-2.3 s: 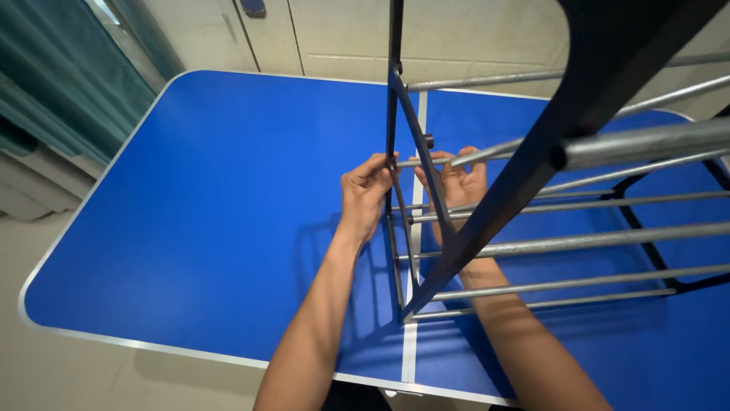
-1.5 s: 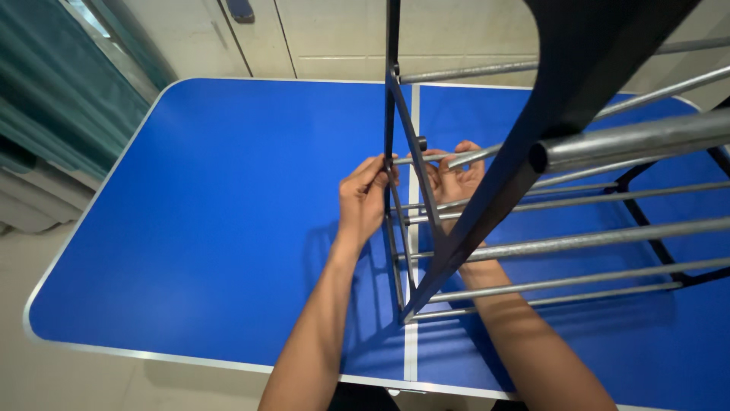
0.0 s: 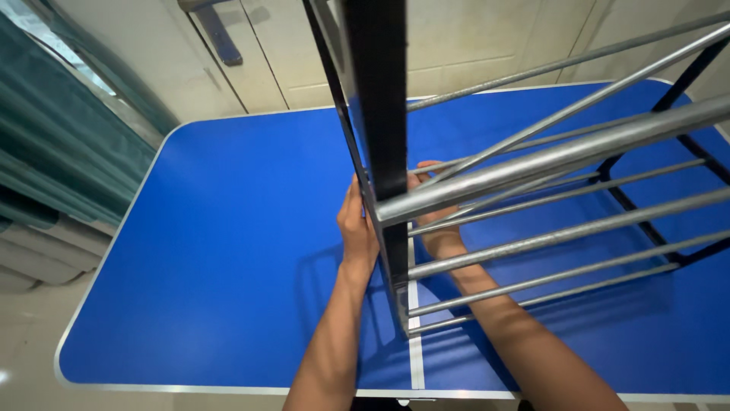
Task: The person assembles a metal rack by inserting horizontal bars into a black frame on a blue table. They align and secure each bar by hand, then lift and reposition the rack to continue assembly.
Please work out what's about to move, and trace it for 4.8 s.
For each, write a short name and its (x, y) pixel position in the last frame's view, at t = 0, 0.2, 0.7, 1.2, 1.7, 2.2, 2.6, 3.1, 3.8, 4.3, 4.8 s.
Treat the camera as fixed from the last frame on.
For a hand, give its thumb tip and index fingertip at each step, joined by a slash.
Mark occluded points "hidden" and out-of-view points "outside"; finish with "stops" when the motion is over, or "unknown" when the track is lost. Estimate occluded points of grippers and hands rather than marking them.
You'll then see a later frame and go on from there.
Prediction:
black-framed metal rack: (530, 177) (535, 176) (542, 174) (565, 151) (681, 181) (690, 216) (650, 197) (657, 201) (659, 183) (624, 190) (588, 189)
silver metal bar: (570, 154) (570, 154) (570, 154) (570, 154) (570, 154) outside outside hidden hidden hidden hidden
left hand: (370, 192)/(358, 170) (377, 195)/(361, 169) (377, 194)/(366, 167) (374, 203)/(365, 176) (326, 174)/(314, 136) (374, 196)/(315, 67) (382, 117)/(332, 5) (344, 136)/(308, 26) (370, 274)/(351, 237) (378, 262)/(365, 222) (344, 237)/(326, 203)
right hand: (409, 180)/(417, 169) (404, 184)/(414, 171) (408, 172)/(413, 162) (449, 255)/(448, 234) outside (696, 212)/(729, 108) (670, 89)/(614, 50) (675, 69)/(655, 9) (622, 276)/(647, 263) (610, 224)/(576, 211) outside

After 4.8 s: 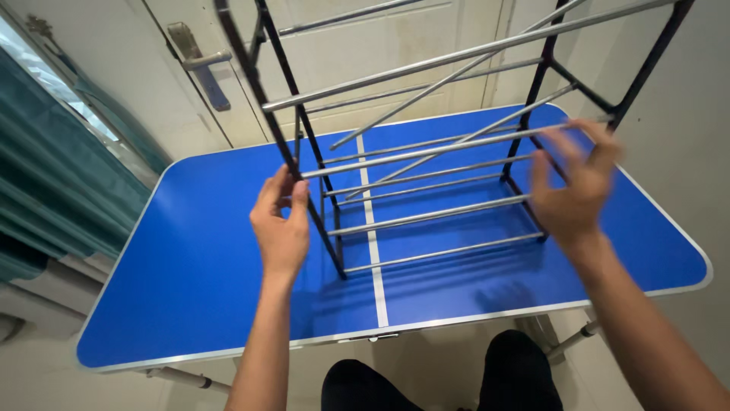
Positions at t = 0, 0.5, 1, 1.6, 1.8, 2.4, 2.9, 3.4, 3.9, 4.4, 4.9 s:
silver metal bar: (460, 143) (460, 143) (460, 143) (460, 143) (460, 143) (460, 143) (460, 143) (460, 143) (460, 143) (432, 141) (428, 117)
left hand: (303, 183)/(292, 164) (295, 175)/(252, 164) (474, 156)/(492, 135) (463, 159)/(491, 142) (464, 154)/(488, 140) (278, 162)/(249, 146) (279, 173)/(269, 155) (289, 183)/(288, 171) (273, 147)/(290, 152) (281, 141)/(290, 144) (287, 141)/(298, 152)
right hand: (542, 149)/(548, 133) (596, 131)/(587, 114) (591, 136)/(591, 112) (596, 139)/(587, 117) (588, 142)/(584, 117) (587, 134)/(583, 112) (593, 135)/(598, 106) (592, 138)/(591, 134) (410, 178)/(402, 159) (399, 156)/(410, 144) (398, 126)/(416, 104)

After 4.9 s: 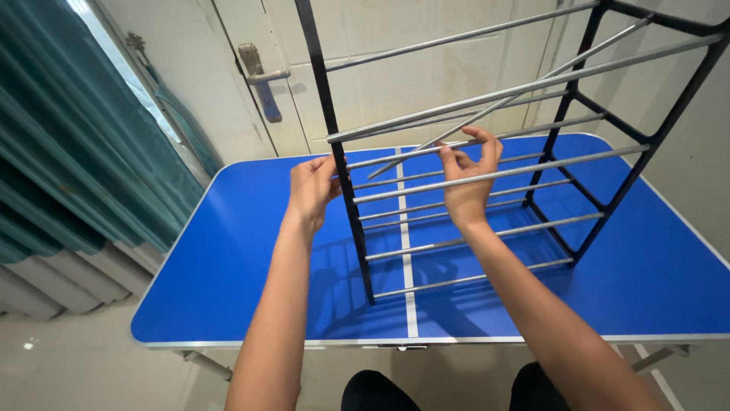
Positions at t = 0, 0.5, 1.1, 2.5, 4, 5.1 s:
silver metal bar: (510, 98) (510, 98) (510, 98) (510, 98) (495, 50) (502, 52)
silver metal bar: (476, 140) (478, 142) (478, 140) (496, 165) stops
left hand: (338, 152)/(346, 164) (338, 160)/(347, 167) (340, 152)/(346, 165) (340, 158)/(346, 164) (314, 84)/(324, 79) (315, 87)/(326, 80)
right hand: (445, 147)/(465, 128) (449, 146)/(472, 127) (442, 142)/(448, 132) (444, 194)/(451, 158) (445, 72)/(429, 63) (445, 69)/(429, 63)

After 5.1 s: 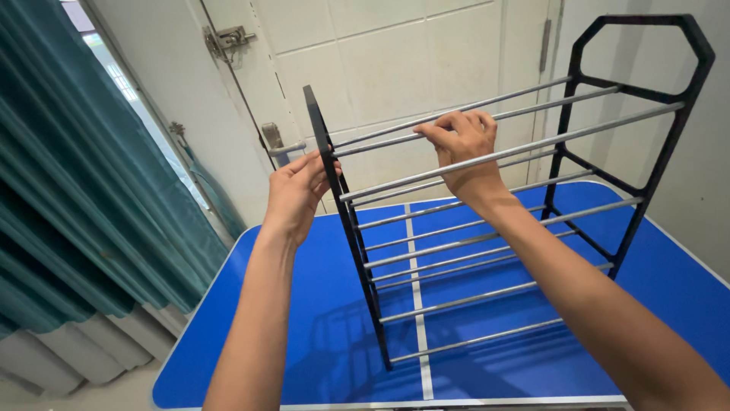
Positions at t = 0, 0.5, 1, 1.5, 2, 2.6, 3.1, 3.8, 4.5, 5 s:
black-framed metal rack: (485, 211) (481, 211) (473, 208) (469, 218) (470, 220) (480, 217) (487, 215) (482, 218) (474, 219) (483, 217)
silver metal bar: (513, 152) (513, 152) (513, 152) (500, 156) (493, 152) (500, 160) (523, 156) (518, 158) (491, 154) (491, 154)
silver metal bar: (479, 120) (478, 121) (463, 132) stops
left hand: (323, 157)/(333, 150) (331, 151)/(341, 147) (335, 207)/(331, 174) (346, 196)/(334, 177) (338, 197)/(334, 176) (336, 197)/(329, 178) (341, 198)/(332, 181) (332, 199)/(327, 174) (350, 214)/(322, 172) (342, 211)/(323, 176)
right hand: (433, 136)/(419, 132) (433, 138)/(409, 127) (429, 219)/(426, 215) (406, 186)/(388, 177) (404, 183)/(382, 168) (405, 184)/(376, 170) (411, 188)/(381, 168) (394, 186)/(374, 170) (600, 152)/(622, 123) (665, 156)/(696, 105)

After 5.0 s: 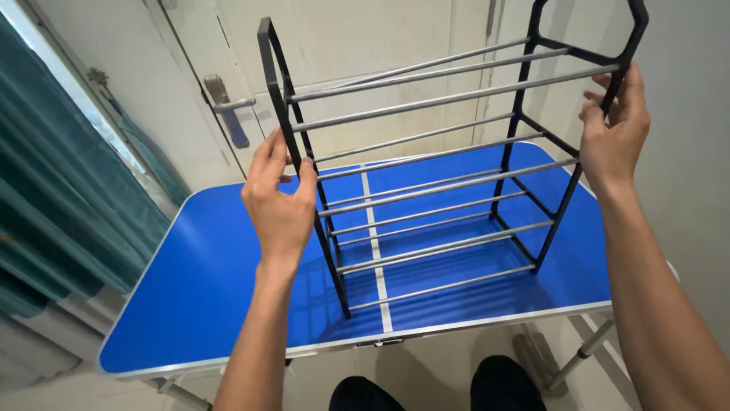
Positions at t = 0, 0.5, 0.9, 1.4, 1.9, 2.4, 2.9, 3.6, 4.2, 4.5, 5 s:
black-framed metal rack: (439, 166) (436, 163) (434, 161) (428, 162) (432, 161) (417, 159) (427, 156) (433, 158) (463, 159) (466, 160) (477, 166)
left hand: (305, 159)/(284, 122) (317, 193)/(293, 166) (325, 208)/(312, 189) (319, 211)/(308, 188) (330, 239)/(311, 211) (333, 248)/(309, 220) (333, 244)/(332, 225) (349, 231)/(331, 213) (400, 259)/(398, 248) (414, 265)/(401, 237) (486, 295)/(480, 254)
right hand: (593, 107)/(620, 60) (582, 142)/(591, 123) (578, 156)/(575, 139) (569, 160)/(580, 135) (540, 201)/(555, 179) (480, 214)/(516, 190) (363, 276)/(369, 246) (389, 284)/(391, 265) (493, 262)/(499, 243) (510, 261)/(521, 241) (580, 247)/(607, 227)

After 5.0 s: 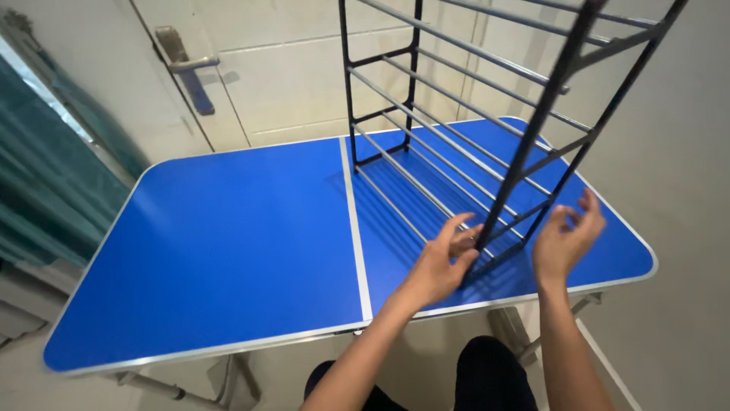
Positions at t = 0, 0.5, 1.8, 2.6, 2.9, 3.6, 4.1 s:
black-framed metal rack: (468, 131) (486, 117) (461, 106) (458, 104) (458, 95) (484, 102) (477, 104)
left hand: (475, 256)/(470, 216) (513, 210)/(524, 184) (555, 172)/(571, 153) (357, 169)/(340, 149) (359, 177)/(341, 153) (372, 181)/(365, 164) (371, 183)/(365, 169)
right hand: (558, 211)/(583, 192) (556, 185)/(593, 164) (569, 176)/(601, 144) (585, 134)/(598, 104) (576, 127)/(588, 99) (399, 188)/(395, 177) (401, 185)/(395, 174)

